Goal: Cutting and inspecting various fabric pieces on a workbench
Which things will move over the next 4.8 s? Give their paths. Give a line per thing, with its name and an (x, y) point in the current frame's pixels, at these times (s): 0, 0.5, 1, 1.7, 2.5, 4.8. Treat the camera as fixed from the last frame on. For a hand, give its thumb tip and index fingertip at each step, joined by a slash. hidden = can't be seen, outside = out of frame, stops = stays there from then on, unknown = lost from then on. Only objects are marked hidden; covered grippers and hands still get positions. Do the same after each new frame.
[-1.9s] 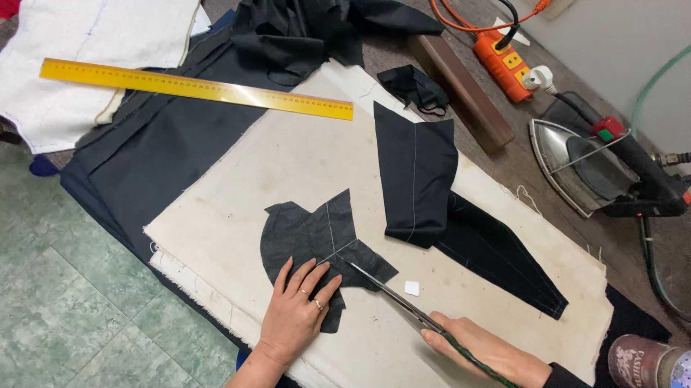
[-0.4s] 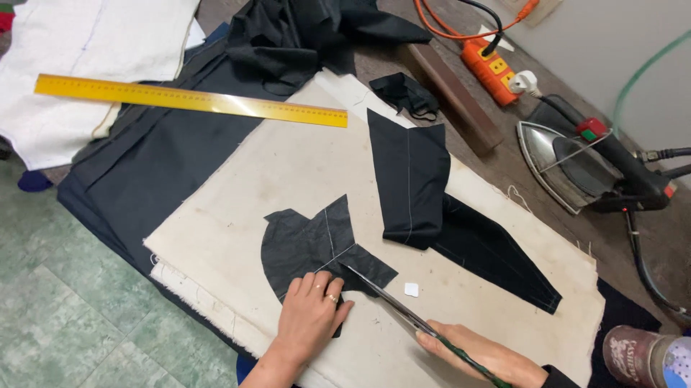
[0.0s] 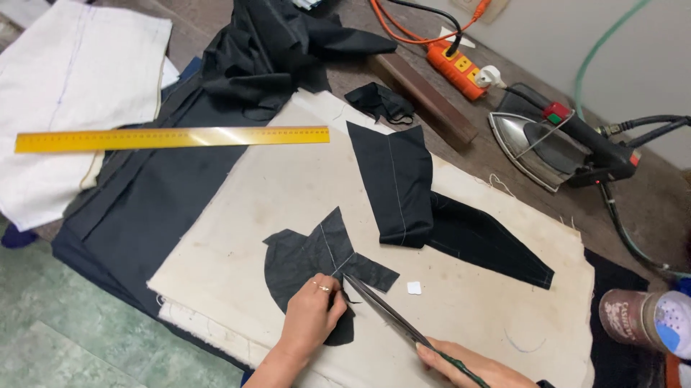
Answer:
green-handled tailor's scissors: (415, 335) (377, 334) (363, 328) (349, 314) (351, 310) hidden
rounded black fabric scrap: (294, 267) (297, 258) (295, 254) (290, 253) (293, 254) (305, 279)
left hand: (338, 293)/(334, 293) (319, 290)/(319, 291) stops
right hand: outside/(421, 346) (374, 345)/(383, 375) (355, 337)/(345, 353) outside/(342, 326) (339, 310)/(328, 318) (532, 241)/(519, 245)

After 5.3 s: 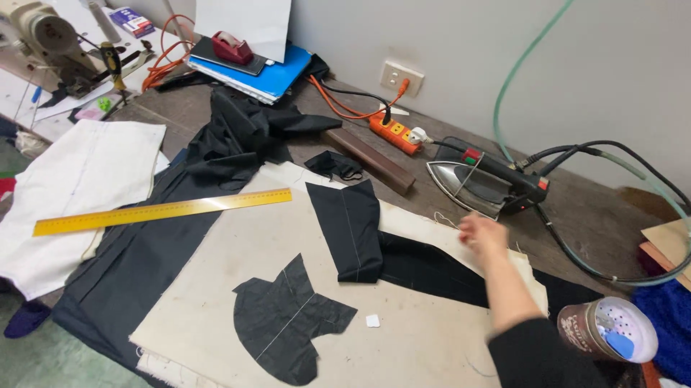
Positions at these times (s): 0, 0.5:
right hand: (473, 212)/(467, 218) (462, 286)/(450, 299)

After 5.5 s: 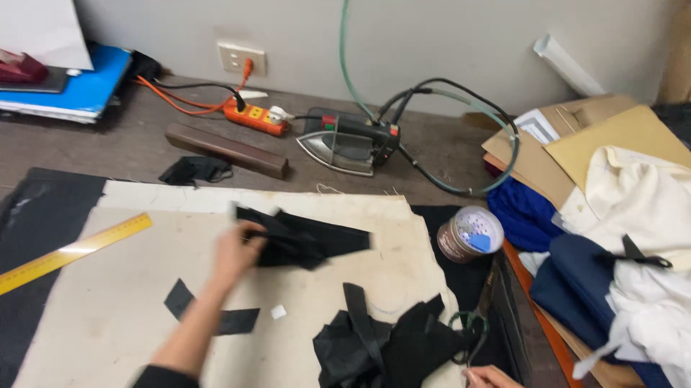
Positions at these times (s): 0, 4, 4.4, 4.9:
small V-shaped black fabric strip: (221, 321) (205, 317) (199, 312) (196, 320)
wide black fabric panel with chalk line: (279, 237) (77, 237) stops
long tapered black fabric panel: (324, 239) (127, 233) stops
left hand: (260, 241)/(263, 230) (209, 293)/(209, 283) (252, 318)/(245, 302) (177, 298)/(145, 304)
right hand: (470, 375)/(462, 374) (459, 328)/(451, 332) (475, 324)/(465, 321) (479, 344)/(489, 328)

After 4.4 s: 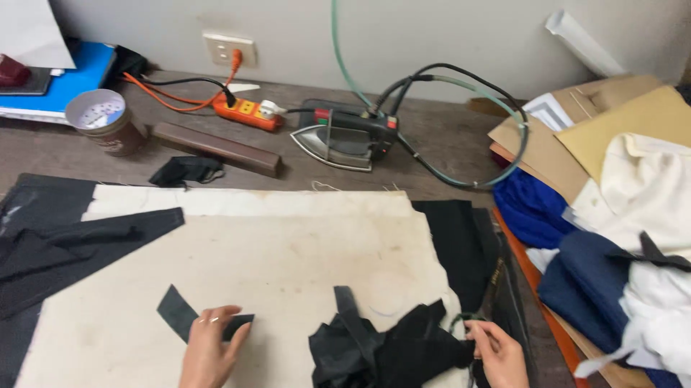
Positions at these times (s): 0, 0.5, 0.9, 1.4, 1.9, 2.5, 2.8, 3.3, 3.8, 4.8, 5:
green-handled tailor's scissors: (485, 307) (491, 311) (504, 316) (525, 322) (572, 358) stops
small V-shaped black fabric strip: (188, 323) (188, 327) (173, 321) (101, 326) stops
large thin irregular black fabric: (378, 350) (378, 350) (378, 350) (378, 350) (376, 350) (341, 292) (337, 334) (354, 339) (350, 333) (313, 306) (307, 309)
left hand: (243, 327)/(237, 310) (170, 305)/(138, 312) (147, 306)/(139, 316) (60, 304)/(41, 309) (296, 347)/(291, 333) outside outside (343, 332)/(324, 325) (323, 320)/(321, 317) (153, 311)/(151, 305) (127, 324)/(129, 319)
right hand: (476, 329)/(466, 326) (481, 348)/(492, 330) (470, 337)/(498, 321) (515, 354)/(532, 337) (462, 337)/(453, 328) (515, 294)/(500, 287) (497, 308)/(487, 314) (493, 316)/(488, 317) (490, 315)/(486, 313) (507, 272)/(498, 266) (505, 263)/(494, 257)

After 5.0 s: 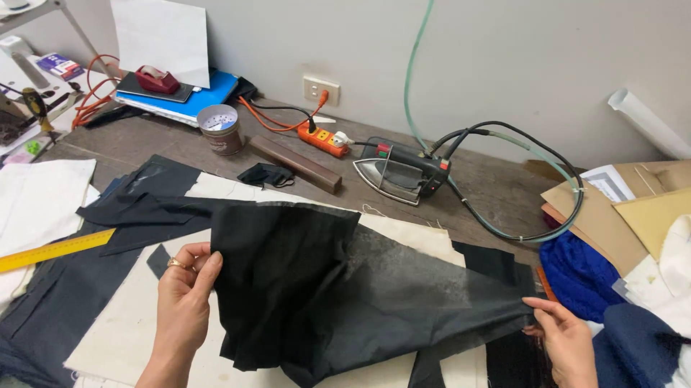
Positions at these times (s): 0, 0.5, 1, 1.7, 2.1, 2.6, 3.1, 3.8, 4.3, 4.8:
large thin irregular black fabric: (340, 296) (311, 322) (321, 327) (328, 325) (322, 324) (335, 360) outside outside outside outside
left hand: (217, 255)/(218, 253) (223, 333)/(225, 327) unknown
right hand: (536, 309)/(525, 301) (375, 284)/(374, 282) (310, 298)/(332, 293) (310, 295)/(335, 291) (336, 289)/(337, 297) outside outside unknown

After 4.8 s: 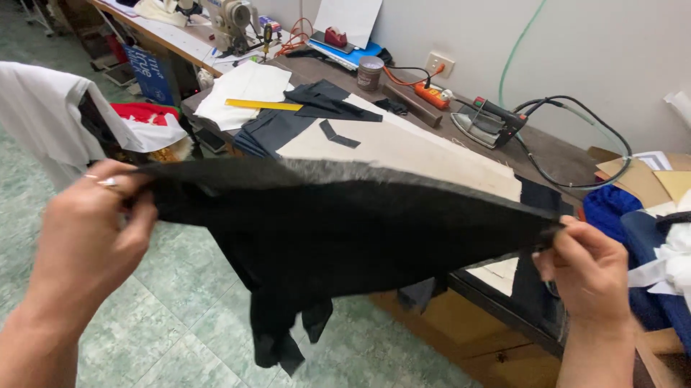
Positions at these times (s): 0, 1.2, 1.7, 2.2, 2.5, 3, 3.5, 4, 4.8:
large thin irregular black fabric: (335, 232) (381, 213) (386, 217) (398, 208) (411, 208) (463, 221) (417, 201) (437, 184) (425, 170)
left hand: (148, 201)/(160, 179) (228, 185)/(234, 178) (238, 177)/(239, 175) (270, 171)/(267, 170) (282, 180)/(277, 173) (252, 171)/(260, 162) (346, 148)/(341, 150) (436, 180)/(430, 176) (425, 147)/(424, 148)
right hand: (557, 237)/(552, 236) (560, 233)/(560, 231) (547, 218)/(548, 215) (550, 210)/(551, 206) (559, 215)/(565, 214) outside/(682, 251) (504, 192)/(489, 186) (450, 172)/(436, 171) (454, 201)/(459, 182)

